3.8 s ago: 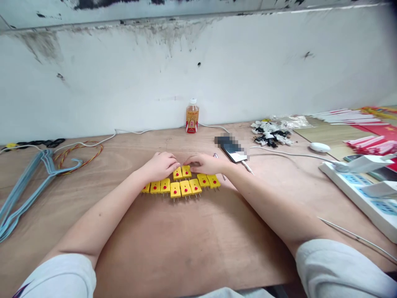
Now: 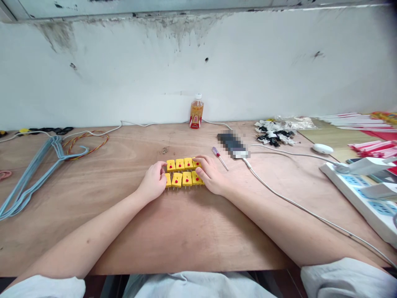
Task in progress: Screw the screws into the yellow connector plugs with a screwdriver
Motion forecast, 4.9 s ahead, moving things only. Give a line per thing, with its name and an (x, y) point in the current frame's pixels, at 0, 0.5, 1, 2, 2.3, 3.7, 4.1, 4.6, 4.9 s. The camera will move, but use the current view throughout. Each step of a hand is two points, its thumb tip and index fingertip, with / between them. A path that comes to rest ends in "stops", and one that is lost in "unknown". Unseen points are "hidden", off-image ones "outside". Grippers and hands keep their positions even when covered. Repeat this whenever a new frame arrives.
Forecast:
yellow connector plug: (167, 180) (169, 180) (168, 181) (168, 181) (169, 182) (175, 178) (176, 177) (171, 185) (176, 187)
yellow connector plug: (177, 180) (177, 180) (177, 180) (177, 180) (177, 180) (184, 177) (184, 176) (181, 186) (185, 185)
yellow connector plug: (187, 179) (187, 179) (187, 179) (187, 179) (187, 179) (193, 178) (193, 175) (190, 187) (194, 186)
yellow connector plug: (197, 178) (196, 177) (196, 187) stops
left hand: (162, 174)/(167, 167) (164, 174)/(170, 165) (161, 162)/(162, 162) (166, 158)/(167, 158) (175, 165)/(173, 158) (179, 178)/(179, 163) (185, 182)/(182, 160) (184, 195)/(184, 171) (188, 194)/(183, 173)
right hand: (195, 168)/(191, 162) (195, 171)/(189, 162) (202, 158)/(194, 156) (197, 162)/(191, 162) (195, 164)/(191, 164) (189, 169)/(185, 162) (186, 180)/(184, 159) (182, 188)/(180, 169) (186, 193)/(180, 170)

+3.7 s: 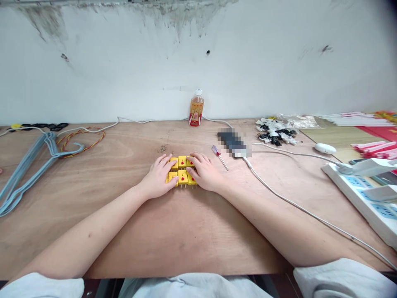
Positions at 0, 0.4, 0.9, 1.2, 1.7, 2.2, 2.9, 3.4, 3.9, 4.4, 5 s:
purple-handled screwdriver: (218, 156) (218, 156) (218, 156) (218, 156) (213, 148) (198, 140) (189, 143) (189, 142) (186, 143) (184, 144) (181, 145)
yellow connector plug: (182, 161) (182, 163) (178, 168) (180, 168) (182, 170) stops
yellow connector plug: (190, 162) (189, 164) (190, 166) (190, 168) stops
yellow connector plug: (172, 177) (174, 177) (169, 185) (173, 186) (163, 186) stops
yellow connector plug: (182, 176) (182, 175) (179, 186) (183, 185) (173, 187) stops
yellow connector plug: (191, 177) (192, 174) (188, 187) (192, 186) (184, 187) stops
left hand: (177, 177)/(177, 162) (183, 181)/(180, 159) (182, 195)/(182, 170) (186, 194)/(182, 172) (152, 153)/(151, 146) (156, 151)/(156, 147) (162, 155)/(163, 151) (162, 154)/(164, 153) (169, 159)/(169, 155) (168, 157)/(168, 159) (169, 159)/(169, 160)
right hand: (187, 168)/(184, 160) (184, 180)/(183, 158) (180, 188)/(179, 168) (184, 193)/(178, 169) (213, 151)/(214, 152) (200, 136)/(204, 129) (192, 142)/(196, 138) (192, 142)/(197, 138) (190, 141)/(195, 137) (188, 142)/(193, 139) (187, 146)/(184, 141)

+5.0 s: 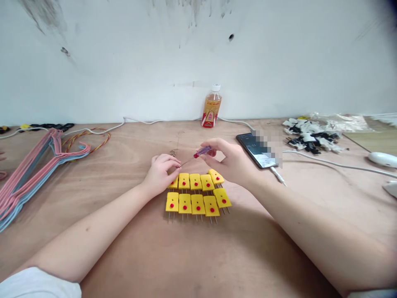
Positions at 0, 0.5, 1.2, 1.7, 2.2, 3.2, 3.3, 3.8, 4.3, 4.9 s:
purple-handled screwdriver: (197, 155) (178, 162) (163, 163) (161, 166) (168, 167) (174, 163) stops
small metal screw: (180, 166) (177, 170) (172, 176) (173, 177) (174, 177) stops
left hand: (179, 168)/(180, 169) (180, 178)/(177, 181) (172, 177)/(173, 179) (173, 177)/(175, 179) unknown
right hand: (203, 155)/(200, 148) (182, 163)/(167, 147) (168, 162)/(150, 150) (166, 164)/(148, 154) (168, 168)/(158, 158) (178, 159)/(172, 152) (177, 159)/(168, 151) (178, 158)/(172, 151) (172, 162)/(171, 158) (172, 159)/(173, 155)

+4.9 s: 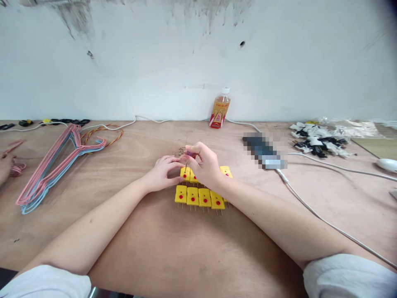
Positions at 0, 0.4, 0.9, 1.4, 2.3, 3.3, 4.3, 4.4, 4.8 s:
purple-handled screwdriver: (187, 157) (186, 157) (186, 156) (185, 157) (189, 146) (187, 146) (187, 148) (186, 148) (185, 150)
left hand: (183, 179)/(186, 169) (183, 179)/(185, 170) (183, 179)/(185, 169) (184, 179)/(185, 170) (183, 179)/(185, 168) (173, 160)/(172, 155) (171, 159)/(171, 160) stops
right hand: (184, 154)/(185, 151) (183, 155)/(183, 151) (182, 153)/(183, 151) (182, 156)/(184, 155) (191, 145)/(195, 142) (189, 140)/(199, 137) (187, 144)/(196, 141) (187, 145)/(195, 142) (186, 149)/(188, 145)

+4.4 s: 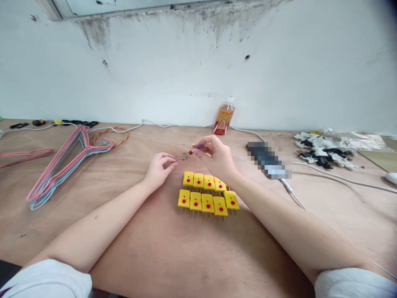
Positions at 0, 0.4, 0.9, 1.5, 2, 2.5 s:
purple-handled screwdriver: (191, 152) (190, 155) (190, 156) (191, 159) (196, 154) (191, 170)
small metal screw: (176, 161) (178, 163) (180, 169) (182, 172) (183, 174) (189, 192)
left hand: (176, 163)/(176, 164) (176, 164)/(177, 165) (181, 171)/(180, 173) (182, 174)/(182, 175) (182, 183)/(184, 163) unknown
right hand: (193, 150)/(200, 147) (192, 153)/(194, 150) (191, 157)/(189, 150) (191, 162)/(190, 150) (195, 157)/(197, 145) (190, 172)/(186, 160)

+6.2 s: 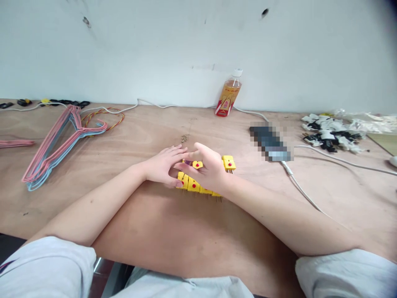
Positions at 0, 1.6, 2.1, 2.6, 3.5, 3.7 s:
purple-handled screwdriver: (185, 168) (185, 167) (183, 164) (183, 161) (196, 136) (195, 135)
right hand: (178, 164)/(182, 163) (179, 165)/(182, 171) (185, 166)/(182, 166) (181, 163)/(181, 167) (198, 136)/(197, 131) (199, 137)/(197, 131)

